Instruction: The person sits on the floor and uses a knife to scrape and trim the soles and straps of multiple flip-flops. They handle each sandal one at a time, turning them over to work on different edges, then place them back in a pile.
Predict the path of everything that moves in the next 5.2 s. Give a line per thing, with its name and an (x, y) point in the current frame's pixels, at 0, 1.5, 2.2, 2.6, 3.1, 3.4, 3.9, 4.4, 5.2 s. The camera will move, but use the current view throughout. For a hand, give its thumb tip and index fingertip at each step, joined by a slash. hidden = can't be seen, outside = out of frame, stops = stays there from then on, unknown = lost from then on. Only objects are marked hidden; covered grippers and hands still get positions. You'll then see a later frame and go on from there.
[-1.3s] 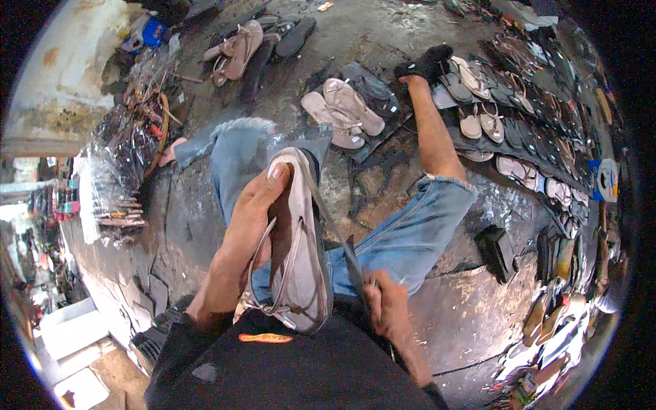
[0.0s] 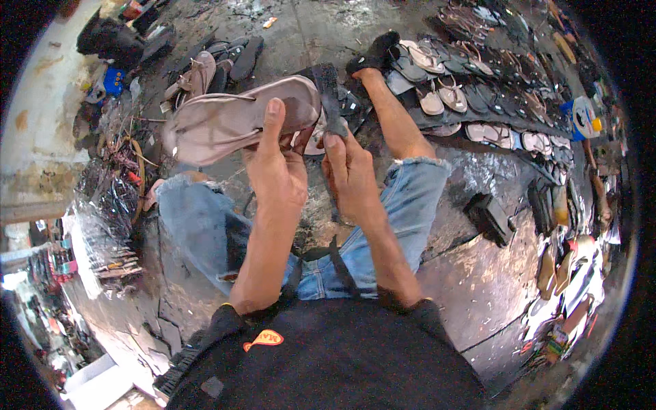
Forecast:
long-bladed knife: (336, 125) (468, 177) (373, 143) (329, 197) (288, 152) (284, 148) (286, 130) (290, 99) (329, 245)
beige flip-flop: (242, 121) (184, 124) (191, 95) stops
beige flip-flop: (296, 133) (296, 133) (273, 116) (262, 151) (263, 155) (263, 152) (261, 154) (243, 183) (276, 252)
beige flip-flop: (315, 114) (315, 114) (301, 104) (288, 130) (289, 133) (287, 130) (284, 132) (313, 149) (313, 149)
black flip-flop: (350, 104) (350, 104) (319, 86) (305, 107) (306, 110) (304, 107) (305, 113) (329, 128) (329, 128)
left hand: (270, 109)/(265, 101) (207, 138)/(210, 129) (297, 121)/(281, 143) (270, 151)/(275, 158) (271, 155)/(274, 158) (270, 153)/(274, 156) (263, 154)/(272, 160) (242, 224)/(247, 223) (253, 188)/(270, 189)
right hand: (329, 146)/(329, 145) (468, 193)/(441, 201) (367, 174)/(362, 181) (334, 215)/(344, 219) (309, 180)/(325, 179) (316, 173)/(325, 170) (300, 165)/(311, 167) (269, 123)/(270, 135) (359, 287)/(365, 280)

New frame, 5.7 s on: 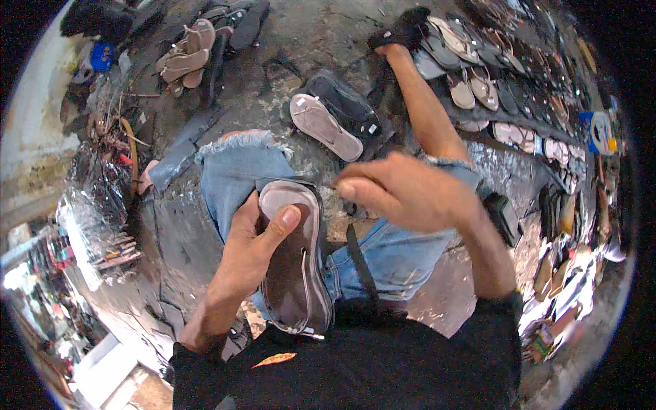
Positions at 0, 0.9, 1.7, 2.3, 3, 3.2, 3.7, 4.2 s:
long-bladed knife: (330, 186) (363, 211) (292, 186) (260, 122) (368, 231) (342, 274) (267, 192) hidden
beige flip-flop: (294, 258) (262, 153) (281, 206) (262, 194) (285, 275) (295, 287) (301, 268) (288, 267)
left hand: (297, 206)/(293, 188) (281, 150)/(289, 128) (310, 246)/(298, 208) (259, 219)/(271, 214) (239, 213)/(251, 207) (241, 227)/(262, 220) (288, 228)/(285, 204) (244, 221)/(273, 189)
right hand: (345, 194)/(349, 190) (380, 268)/(381, 264) (353, 212)/(352, 211) (315, 183)/(327, 182) (356, 262)/(351, 246) (378, 317)/(377, 306) (342, 225)/(343, 196) (367, 197)/(364, 170)

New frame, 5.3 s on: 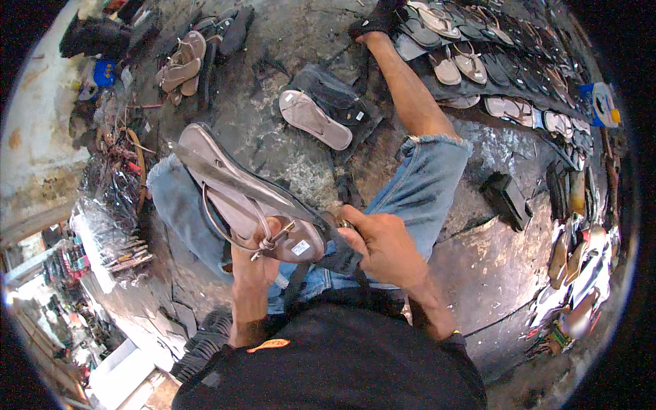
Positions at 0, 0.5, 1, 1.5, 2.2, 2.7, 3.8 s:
long-bladed knife: (282, 197) (423, 136) (476, 143) (370, 102) (226, 121) (357, 72) hidden
beige flip-flop: (246, 200) (246, 171) (176, 71) stops
beige flip-flop: (316, 120) (316, 120) (314, 110) (265, 102) (260, 122) (282, 115) (291, 123)
black flip-flop: (335, 97) (335, 97) (335, 97) (291, 82) (275, 92) (304, 97) (314, 96)
left hand: (260, 221)/(261, 220) (219, 189)/(227, 178) (340, 118)/(310, 138) (277, 103)/(267, 118) (272, 130)/(264, 144) (285, 112)/(278, 135) (285, 117)/(297, 130)
right hand: (336, 231)/(347, 223) (416, 170)/(398, 176) (466, 177)/(444, 175) (365, 152)/(365, 144) (268, 127)/(261, 111) (373, 106)/(380, 91) (328, 141)/(327, 132)

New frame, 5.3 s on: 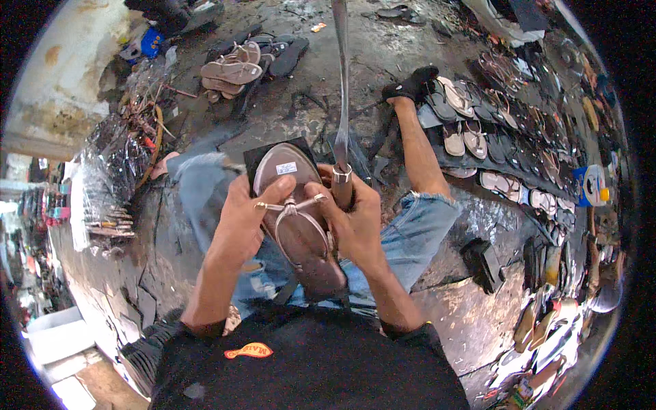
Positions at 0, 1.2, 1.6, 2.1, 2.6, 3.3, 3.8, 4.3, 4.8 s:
long-bladed knife: (342, 128) hidden (390, 244) (334, 181) (293, 179) (350, 134) (310, 216) (293, 201) (303, 181)
beige flip-flop: (299, 220) (286, 270) (269, 140) (284, 188) (264, 189) (273, 205) (279, 262) stops
left hand: (273, 168)/(279, 162) (289, 214)/(275, 205) (298, 161)/(294, 146) (325, 226)/(320, 205) (288, 218)/(288, 213) (296, 252)/(288, 239) (257, 184)/(278, 193) (278, 195)/(285, 195) (287, 197)/(291, 194)
right hand: (315, 185)/(318, 172) (320, 174)/(317, 183) (386, 250)/(377, 243) (368, 246)/(377, 245) (319, 231)/(328, 228) (341, 133)/(333, 146) (343, 272)/(348, 264) (338, 237)/(350, 232) (314, 180)/(315, 189)

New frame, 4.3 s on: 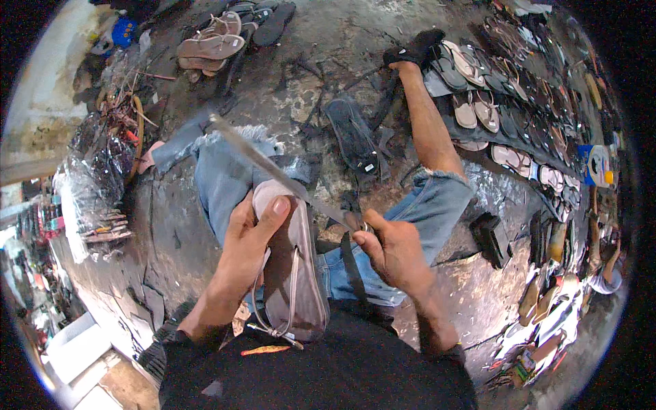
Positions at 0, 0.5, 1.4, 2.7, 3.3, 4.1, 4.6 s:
long-bladed knife: (297, 191) (311, 173) (362, 231) (501, 201) (471, 154) (315, 211) (314, 199)
beige flip-flop: (291, 261) (288, 261) (250, 145) (211, 50) stops
black flip-flop: (353, 135) (353, 135) hidden (359, 132) (339, 230) (302, 262) (305, 244)
left hand: (282, 196)/(289, 189) (293, 195)/(295, 186) (279, 156)/(287, 143) (356, 139)/(363, 127) (357, 181)/(343, 160) (305, 223)/(303, 211) (281, 183)/(302, 186)
right hand: (352, 232)/(364, 222) (326, 175)/(325, 180) (369, 263)/(375, 261) (468, 202)/(463, 201) (385, 182)/(390, 172) (361, 261)/(367, 253) (354, 187)/(360, 179)

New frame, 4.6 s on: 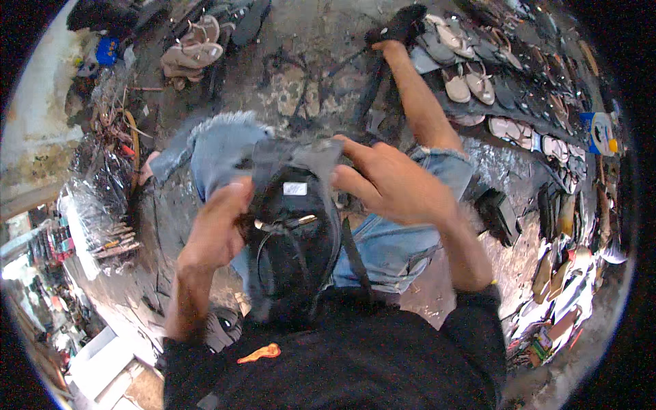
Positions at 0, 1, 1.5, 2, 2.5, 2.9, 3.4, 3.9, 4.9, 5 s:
long-bladed knife: (301, 191) (293, 165) (294, 198) (214, 113) (368, 86) (330, 237) (274, 190) (439, 133) (279, 197) (276, 193)
black flip-flop: (293, 238) (276, 183) (260, 187) (253, 195) (307, 206) (279, 270) (285, 258) (221, 137) (262, 202) (264, 203)
left hand: (256, 180)/(282, 179) (277, 202)/(284, 196) (257, 227)/(265, 218) (259, 236)/(258, 219) (262, 210)/(283, 170) (258, 208)/(280, 202) (293, 212)/(289, 202) (238, 154)/(248, 137) (307, 244)/(290, 208) (310, 247)/(293, 208)
right hand: (332, 174)/(342, 164) (358, 240)/(358, 206) (353, 251)/(354, 238) (278, 143)/(293, 135) (316, 141)/(322, 139) (367, 287)/(371, 279) (342, 208)/(353, 200) (432, 153)/(416, 154) (344, 234)/(353, 225) (337, 227)/(347, 218)

